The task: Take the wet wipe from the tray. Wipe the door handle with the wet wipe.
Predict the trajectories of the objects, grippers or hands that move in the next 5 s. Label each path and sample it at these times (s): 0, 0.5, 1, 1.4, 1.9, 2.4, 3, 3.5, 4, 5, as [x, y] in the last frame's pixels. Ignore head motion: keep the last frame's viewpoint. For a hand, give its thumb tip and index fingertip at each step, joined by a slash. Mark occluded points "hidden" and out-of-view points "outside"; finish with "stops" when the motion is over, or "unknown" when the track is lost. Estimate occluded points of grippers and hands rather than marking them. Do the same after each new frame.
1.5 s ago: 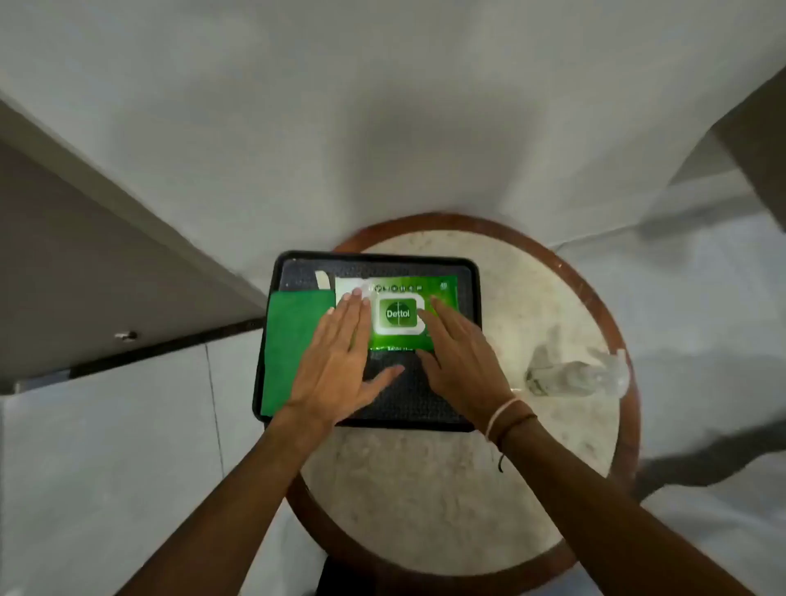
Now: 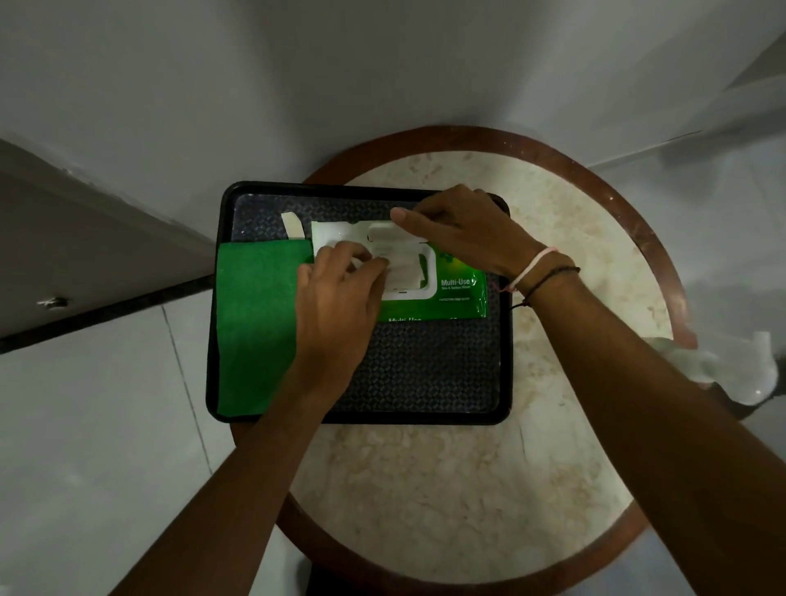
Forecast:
white wet wipe: [395, 265] [338, 218] hidden hidden hidden hidden hidden hidden hidden hidden
flip lid of green Dettol wipes pack: [398, 234] [397, 246] [396, 258] stops
left hand: [376, 275]/[373, 267] [108, 84]/[201, 157] unknown

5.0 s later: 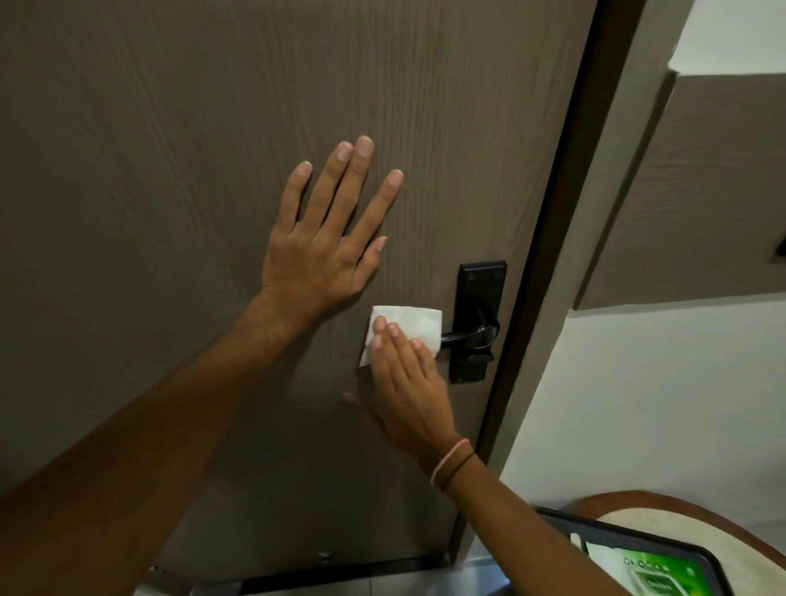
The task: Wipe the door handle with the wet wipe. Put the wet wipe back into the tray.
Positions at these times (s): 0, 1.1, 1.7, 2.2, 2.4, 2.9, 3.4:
white wet wipe: [405, 332] [411, 337] [488, 306] [457, 323] [439, 334] [597, 382] [728, 592]
left hand: [377, 228]/[380, 165] [378, 227]/[381, 163] [377, 229]/[381, 165] [372, 228]/[374, 167] [349, 271]/[342, 225] [573, 381]/[540, 355] outside
right hand: [351, 383]/[379, 326] [336, 380]/[355, 324] [437, 346]/[454, 309] [412, 382]/[415, 327] [392, 370]/[399, 324] [606, 367]/[600, 346] outside/[756, 572]

